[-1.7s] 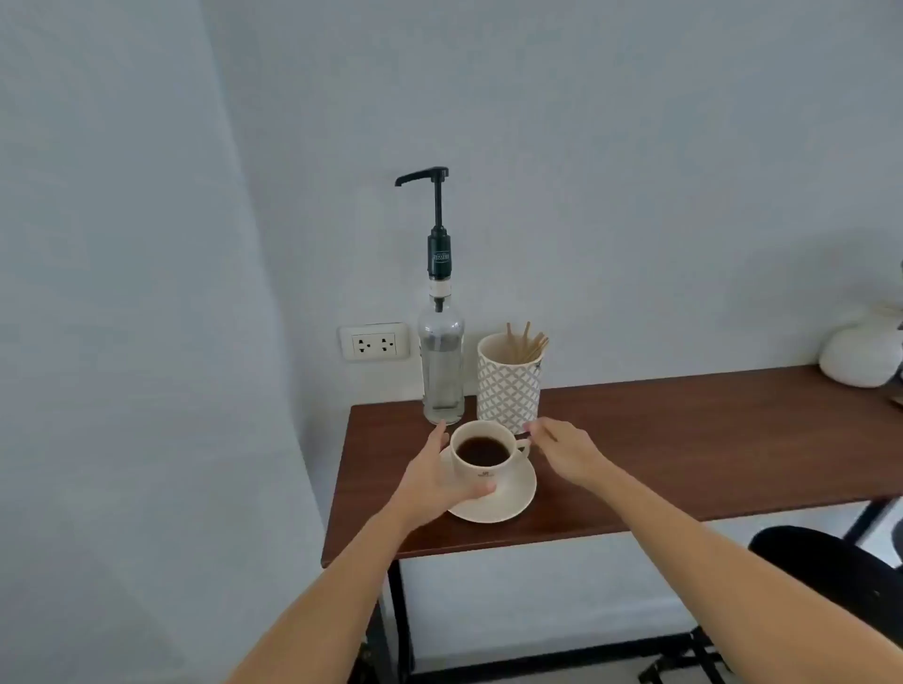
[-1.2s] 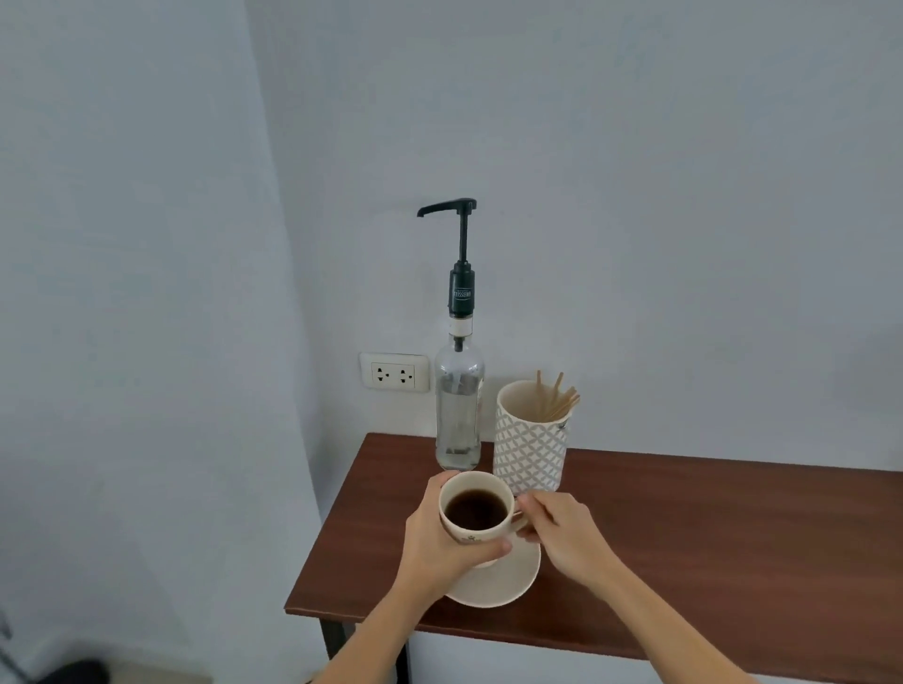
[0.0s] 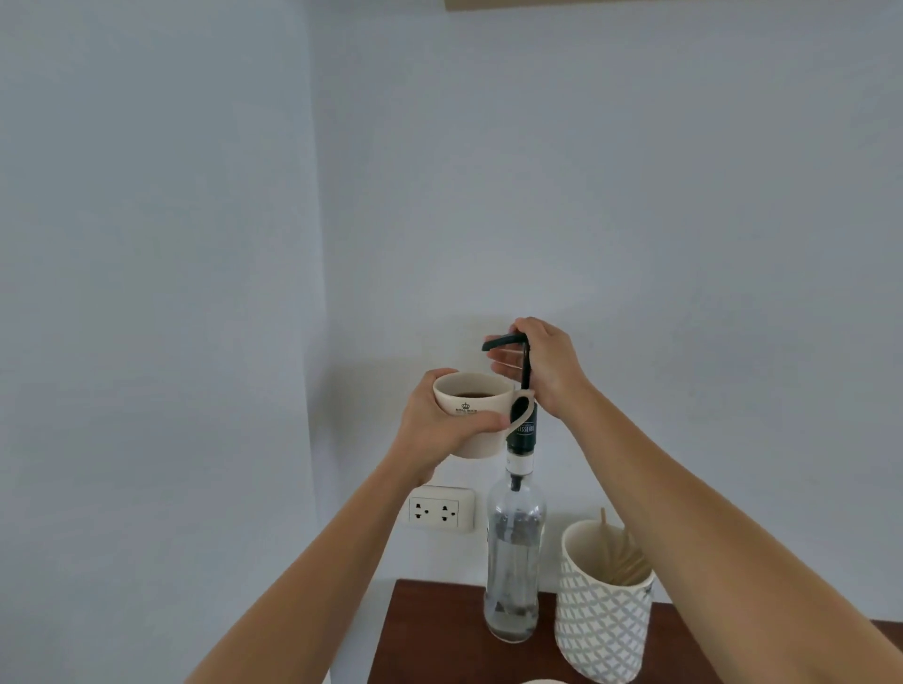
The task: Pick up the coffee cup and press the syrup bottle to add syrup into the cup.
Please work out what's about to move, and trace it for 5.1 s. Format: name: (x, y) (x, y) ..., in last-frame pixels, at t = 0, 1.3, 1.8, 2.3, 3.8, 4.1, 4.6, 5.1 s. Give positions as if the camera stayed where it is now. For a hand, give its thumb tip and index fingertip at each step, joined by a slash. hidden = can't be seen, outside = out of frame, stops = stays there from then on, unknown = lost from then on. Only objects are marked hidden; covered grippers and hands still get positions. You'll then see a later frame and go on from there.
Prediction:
white coffee cup: (474, 410) (476, 403) (477, 404) (476, 399) (476, 402) (477, 404) (473, 393) (489, 497)
left hand: (509, 425)/(469, 378) (507, 419)/(474, 374) (508, 415)/(477, 372) (505, 409)/(475, 366) (505, 412)/(478, 370) (505, 413)/(478, 371) (505, 404)/(472, 359) (527, 532)/(485, 457)
right hand: (514, 331)/(511, 340) (512, 340)/(504, 352) (512, 337)/(502, 348) (511, 334)/(500, 345) (515, 345)/(510, 357) (515, 349)/(512, 360) (522, 308)/(520, 341) (553, 452)/(519, 475)

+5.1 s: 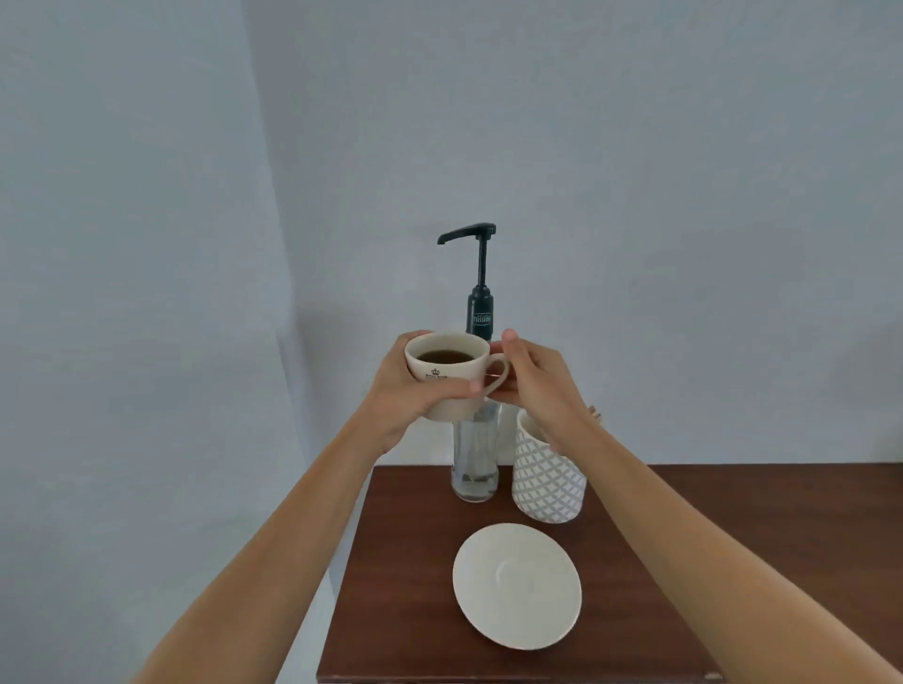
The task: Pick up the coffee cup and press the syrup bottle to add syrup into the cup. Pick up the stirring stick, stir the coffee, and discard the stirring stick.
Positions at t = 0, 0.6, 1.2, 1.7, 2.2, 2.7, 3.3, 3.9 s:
white coffee cup: (449, 372) (507, 540) (515, 560) stops
wooden stirring stick: hidden hidden hidden (586, 407) (521, 528) (517, 500) (529, 535) (547, 514)
left hand: (482, 395)/(445, 342) (546, 581)/(505, 502) (558, 597)/(512, 510) (555, 585)/(499, 503) stops
right hand: (505, 332)/(476, 355) (558, 512)/(532, 522) (591, 449)/(590, 461) (607, 376)/(605, 392) (535, 488)/(539, 485) (524, 473)/(523, 475) (522, 488)/(520, 488) (534, 463)/(529, 458)

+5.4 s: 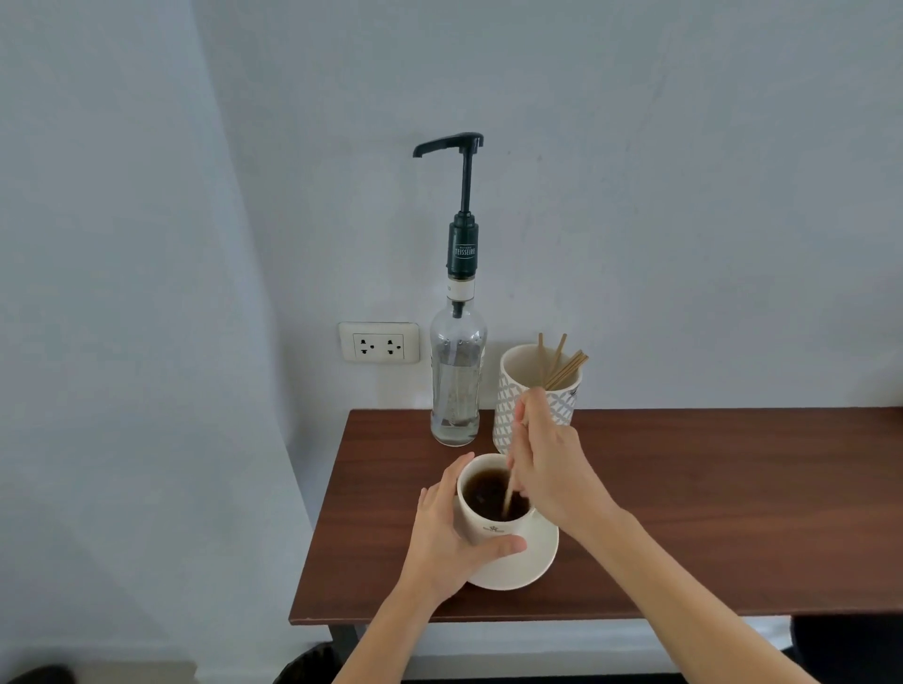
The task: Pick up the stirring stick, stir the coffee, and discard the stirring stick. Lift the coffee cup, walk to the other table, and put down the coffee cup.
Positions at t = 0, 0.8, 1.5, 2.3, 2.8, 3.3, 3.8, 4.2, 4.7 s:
white coffee cup: (497, 501) (495, 498) (497, 503) (497, 503) (497, 503) (497, 503) (497, 503) (492, 522) (500, 560)
white saucer: (506, 544) (506, 544) (506, 544) (506, 544) (506, 544) (506, 544) (506, 544) (490, 554) (497, 595)
wooden stirring stick: (512, 478) (516, 458) (588, 430) (228, 664) hidden hidden hidden hidden hidden
left hand: (532, 540)/(489, 453) (532, 542)/(486, 453) (431, 471)/(419, 442) (189, 476)/(149, 477) (211, 473)/(166, 479) (249, 444)/(205, 422) (455, 524)/(430, 503) (450, 542)/(431, 522) (451, 584)/(436, 554)
right hand: (511, 418)/(510, 423) (522, 412)/(519, 416) (636, 397)/(638, 401) (231, 649)/(235, 658) (257, 663)/(248, 680) (495, 600)/(495, 593) (560, 489)/(530, 505) (555, 554)/(552, 547) (534, 624)/(548, 567)

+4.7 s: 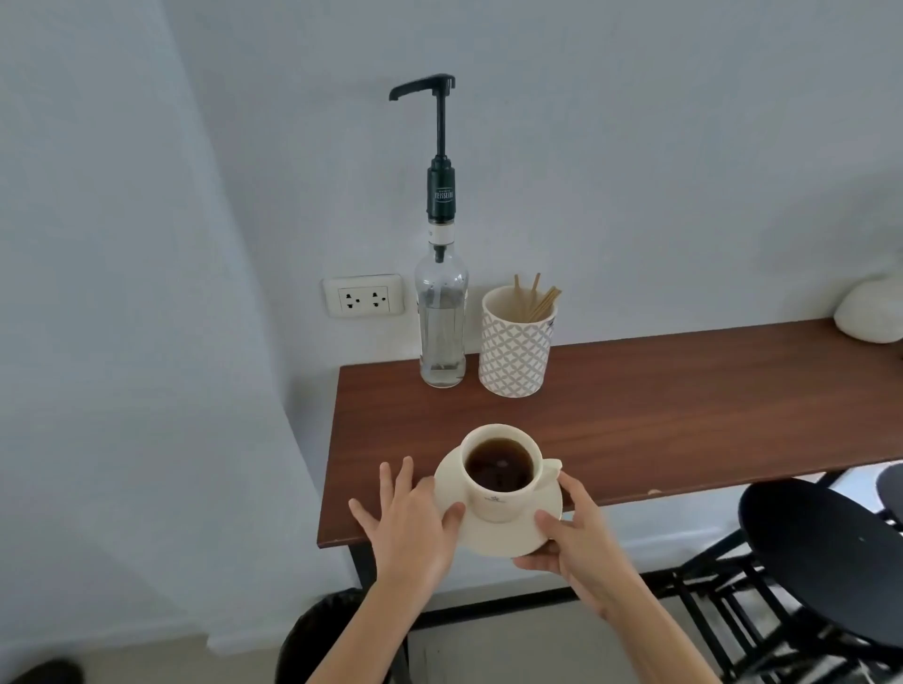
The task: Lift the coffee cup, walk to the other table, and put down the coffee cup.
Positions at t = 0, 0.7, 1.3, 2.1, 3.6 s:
white coffee cup: (499, 472) (336, 671) hidden hidden hidden
white saucer: (498, 505) outside hidden hidden hidden
left hand: (460, 495)/(442, 475) outside unknown
right hand: (534, 518)/(541, 474) outside/(400, 619) unknown

